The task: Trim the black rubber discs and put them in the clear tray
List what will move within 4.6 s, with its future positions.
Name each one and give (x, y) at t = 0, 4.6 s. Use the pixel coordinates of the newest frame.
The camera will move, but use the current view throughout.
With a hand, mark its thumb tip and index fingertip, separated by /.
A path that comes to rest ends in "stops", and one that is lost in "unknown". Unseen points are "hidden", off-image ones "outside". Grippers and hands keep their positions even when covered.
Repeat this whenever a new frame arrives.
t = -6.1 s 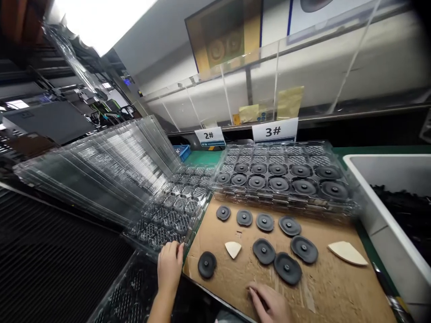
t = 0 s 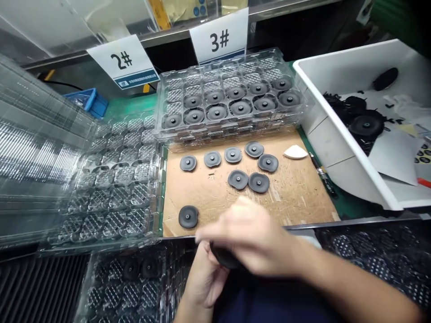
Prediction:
black rubber disc: (226, 253) (228, 264)
left hand: (219, 243)/(223, 219) (221, 284)/(228, 236)
right hand: (226, 227)/(206, 226) (237, 245)/(216, 238)

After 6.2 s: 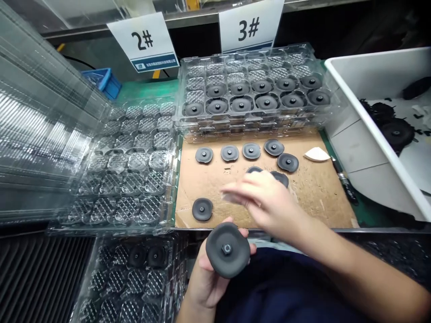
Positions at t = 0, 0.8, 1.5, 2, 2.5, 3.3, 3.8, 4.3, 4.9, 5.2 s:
black rubber disc: (228, 249) (256, 232) (269, 230) (192, 82) (193, 91) stops
black rubber disc: hidden hidden hidden hidden hidden hidden hidden hidden (264, 212) (192, 212)
black rubber disc: (202, 209) (202, 209) (202, 209) (202, 209) (202, 209) (197, 175) stops
cream wedge sponge: (230, 196) (232, 186) (232, 186) (232, 186) (232, 186) (232, 186) (232, 186) (232, 186) (232, 186) (225, 193)
left hand: (211, 259)/(232, 220) (272, 253)/(236, 204) (276, 215)/(268, 229) (201, 50)/(195, 72) (201, 177)/(197, 158) (209, 193)/(192, 176) unknown
right hand: (235, 199)/(219, 198) (281, 228)/(273, 217) (290, 210)/(281, 214) unknown

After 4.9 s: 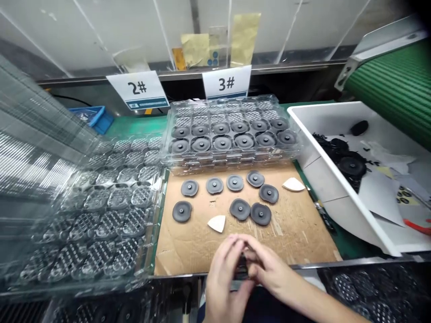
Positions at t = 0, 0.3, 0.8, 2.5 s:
black rubber disc: (241, 265) (170, 266) (193, 260) (271, 309)
cream wedge sponge: (217, 223) (211, 231) (178, 280) (252, 264)
left hand: (248, 272)/(238, 242) (157, 279)/(170, 249) (185, 274)/(194, 240) (248, 321)/(250, 262)
right hand: (245, 264)/(228, 237) (215, 235)/(206, 227) (188, 280)/(176, 268) (270, 275)/(248, 268)

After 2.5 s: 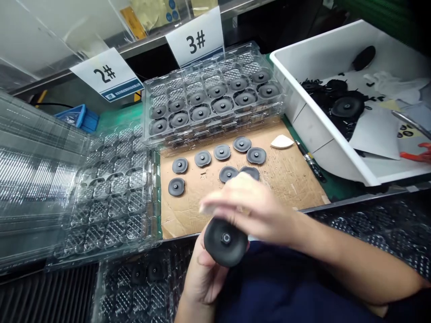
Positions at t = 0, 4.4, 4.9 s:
black rubber disc: (226, 240) (217, 229) (200, 235)
cream wedge sponge: (209, 209) (250, 203) (191, 246)
left hand: (207, 250)/(224, 213) (200, 244)/(213, 209) unknown
right hand: (220, 214)/(206, 212) (254, 202)/(246, 194) (208, 239)/(195, 242)

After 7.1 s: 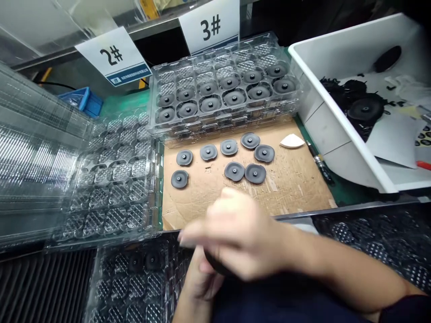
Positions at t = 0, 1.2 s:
black rubber disc: (219, 258) (210, 228)
cream wedge sponge: (185, 240) (204, 200)
left hand: (209, 253)/(230, 223) (221, 241)/(177, 210)
right hand: (208, 222)/(192, 225) (216, 228)/(210, 223)

